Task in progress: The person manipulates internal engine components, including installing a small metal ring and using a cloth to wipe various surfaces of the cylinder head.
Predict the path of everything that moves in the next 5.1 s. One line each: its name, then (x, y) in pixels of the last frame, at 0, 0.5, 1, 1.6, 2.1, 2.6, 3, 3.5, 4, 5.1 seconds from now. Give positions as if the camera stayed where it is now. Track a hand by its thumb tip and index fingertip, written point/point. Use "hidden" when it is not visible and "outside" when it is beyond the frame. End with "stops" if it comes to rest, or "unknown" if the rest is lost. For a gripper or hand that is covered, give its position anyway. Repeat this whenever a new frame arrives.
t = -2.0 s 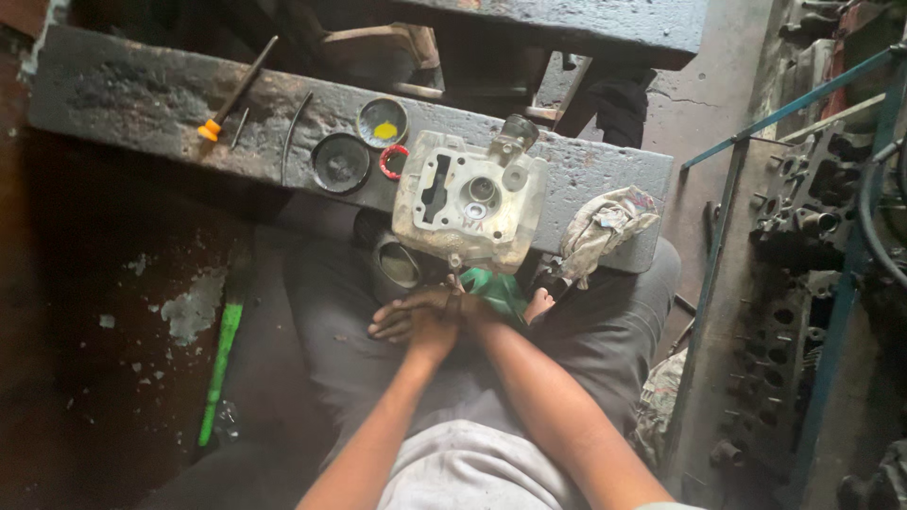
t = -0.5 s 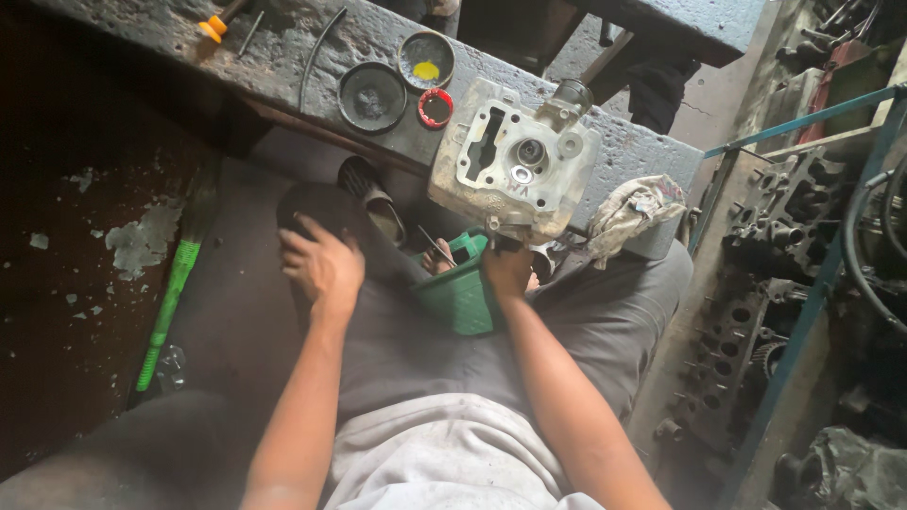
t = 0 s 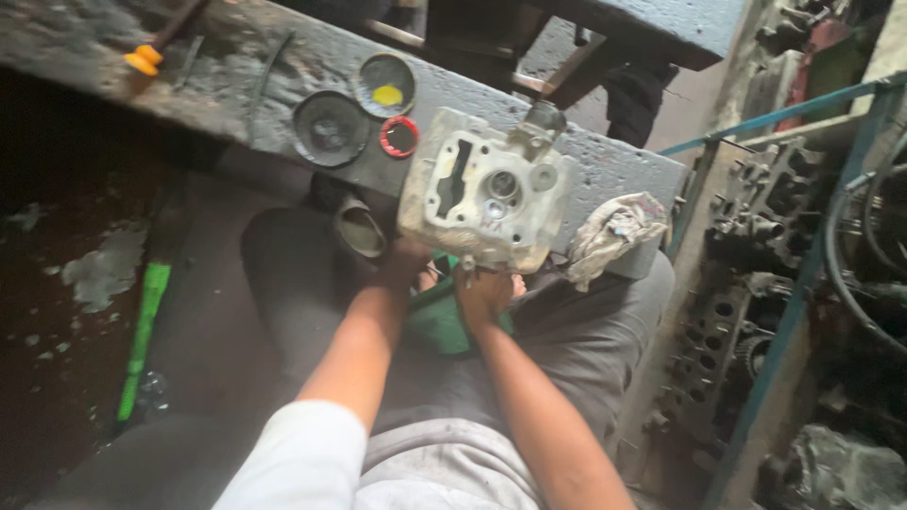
thin metal rod: hidden hidden hidden (384, 335) (376, 366) (415, 322) (424, 302) (434, 281) (443, 262) (475, 307)
green plastic stool: (442, 315) (442, 315) (442, 315) (442, 315) (442, 315) (442, 315) (462, 307) (461, 317) (461, 326) (446, 299)
left hand: (429, 268)/(421, 259) (444, 269)/(436, 260) (422, 239)/(413, 230) (376, 311)/(385, 286) (344, 316)/(345, 283) (363, 292)/(338, 269) (457, 322)/(451, 302) (445, 351)/(446, 322) (457, 281)/(444, 270) (438, 335)/(435, 312)
right hand: (460, 262)/(476, 254) (463, 270)/(465, 269) (460, 251)/(472, 252) (424, 288)/(417, 289) (406, 377)/(393, 367) (443, 305)/(443, 289) (472, 286)/(477, 280) (462, 302)/(465, 302) (470, 282)/(468, 283) (461, 360)/(471, 345)

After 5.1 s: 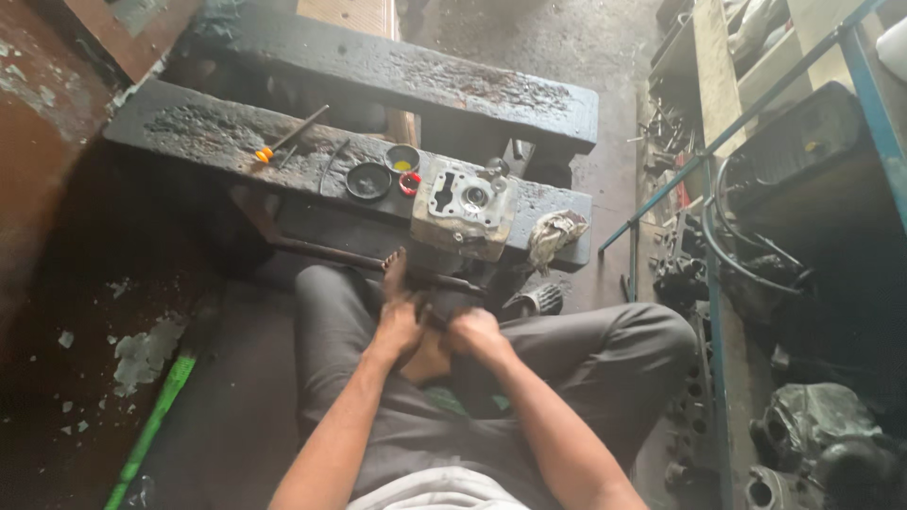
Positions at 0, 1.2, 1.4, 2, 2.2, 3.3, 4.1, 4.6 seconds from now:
thin metal rod: (453, 282) (439, 301) (431, 304) hidden hidden hidden hidden hidden
left hand: (427, 306)/(424, 293) (428, 243)/(399, 210) (465, 238)/(451, 191) (465, 231)/(466, 191) (465, 232)/(465, 195) (406, 266)/(404, 267) (429, 298)/(427, 303) (425, 288)/(414, 295)
right hand: (451, 345)/(458, 334) (457, 261)/(452, 253) (449, 257)/(446, 254) (446, 269)/(450, 250) (450, 265)/(453, 251) (465, 241)/(456, 246) (449, 261)/(445, 264) (450, 263)/(449, 265)

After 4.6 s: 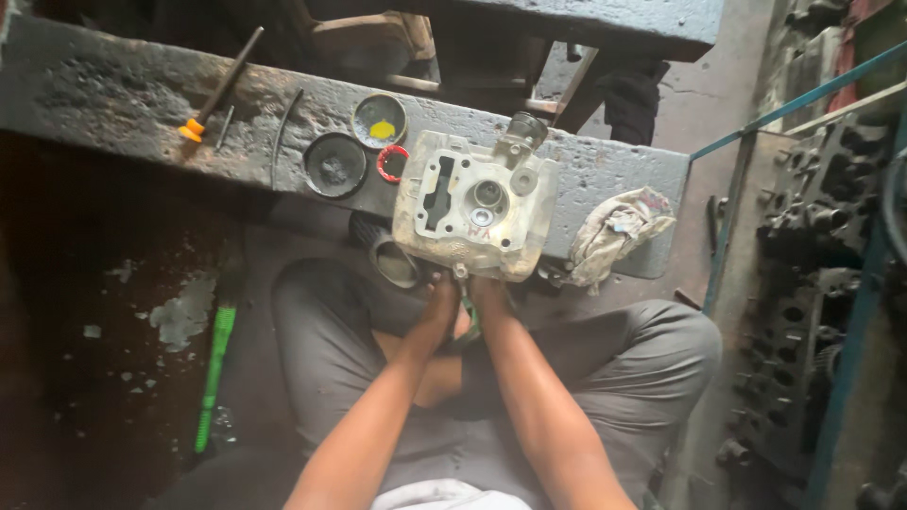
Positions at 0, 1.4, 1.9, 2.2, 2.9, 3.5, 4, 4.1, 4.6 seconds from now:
left hand: (446, 268)/(435, 269) (465, 281)/(461, 286) (461, 272)/(460, 278) (459, 268)/(452, 265) (447, 260)/(418, 214) (473, 261)/(448, 207) (489, 302)/(465, 235) (490, 302)/(468, 235) (489, 304)/(452, 226)
right hand: (476, 239)/(476, 236) (445, 300)/(443, 293) (461, 273)/(459, 266) (451, 283)/(450, 276) (478, 292)/(473, 278) (459, 283)/(456, 266) (460, 280)/(463, 252) (460, 280)/(462, 252) (458, 283)/(456, 258)

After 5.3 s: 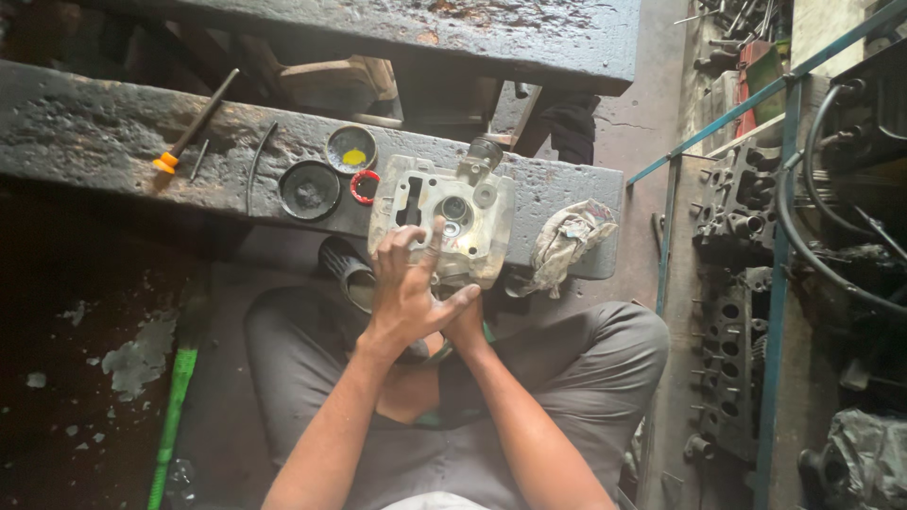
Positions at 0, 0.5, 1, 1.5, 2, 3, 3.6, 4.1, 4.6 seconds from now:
left hand: (471, 290)/(436, 223) (425, 293)/(427, 279) (437, 295)/(423, 296) (429, 301)/(426, 297) (431, 292)/(427, 294) (423, 291)/(433, 304) (430, 292)/(432, 299) (425, 284)/(431, 290) (437, 288)/(434, 288)
right hand: (426, 294)/(436, 287) (438, 296)/(439, 281) (443, 297)/(445, 285) (456, 256)/(458, 247) (441, 281)/(432, 277) (438, 283)/(435, 279) (453, 259)/(450, 255) (441, 280)/(437, 275) (444, 285)/(438, 280)

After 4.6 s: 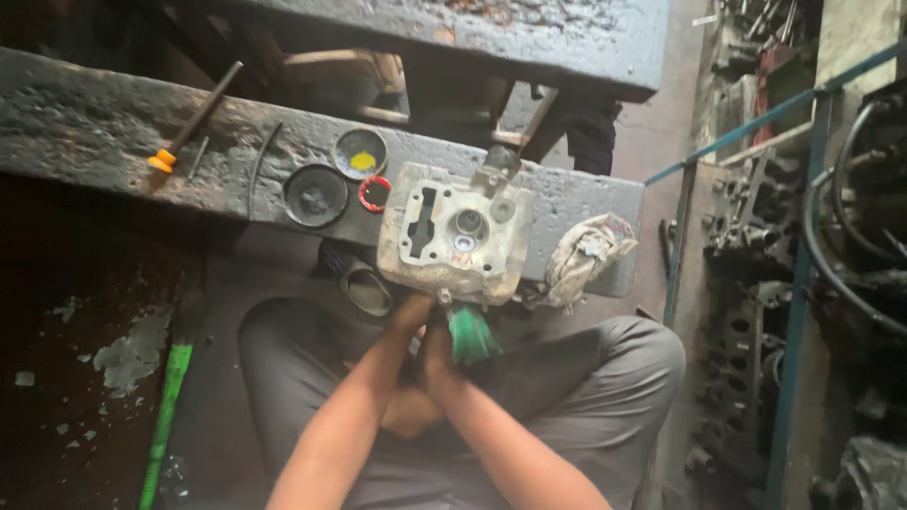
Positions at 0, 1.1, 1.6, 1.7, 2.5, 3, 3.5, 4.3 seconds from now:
left hand: (441, 297)/(437, 296) (426, 290)/(413, 292) (439, 309)/(437, 305) (437, 297)/(431, 301) (447, 309)/(426, 296) (449, 299)/(424, 283) (381, 291)/(374, 277) (356, 202)/(353, 173)
right hand: (448, 294)/(442, 288) (455, 258)/(451, 254) (441, 295)/(439, 289) (429, 308)/(426, 302) (422, 314)/(419, 307) (421, 322)/(413, 319) (480, 285)/(471, 277) (484, 316)/(480, 292)

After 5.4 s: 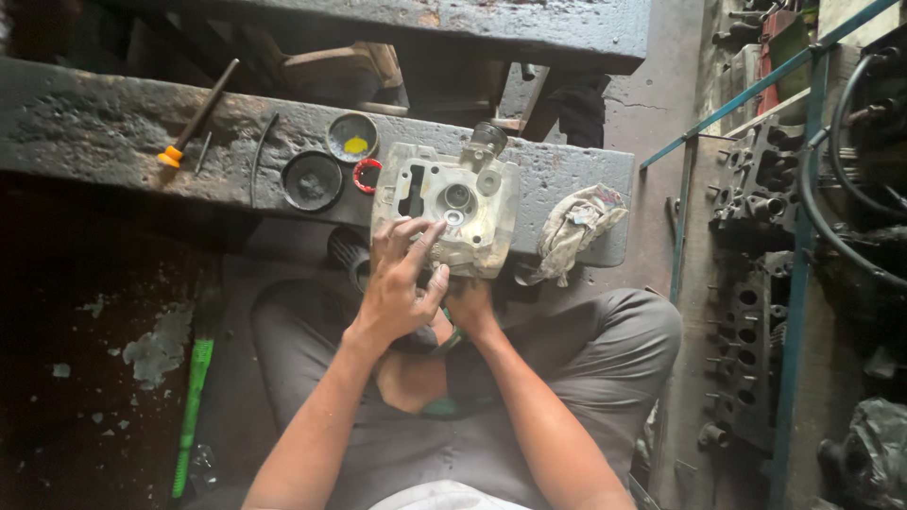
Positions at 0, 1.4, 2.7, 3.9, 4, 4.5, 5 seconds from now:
left hand: (442, 272)/(440, 222) (458, 285)/(439, 227) (508, 307)/(486, 288) (444, 291)/(432, 287) (430, 289)/(435, 285) (427, 278)/(437, 286) (435, 267)/(440, 279)
right hand: (440, 275)/(441, 250) (439, 281)/(434, 261) (421, 316)/(417, 297) (460, 282)/(463, 268) (468, 261)/(469, 251) (435, 260)/(430, 257) (417, 309)/(419, 303)

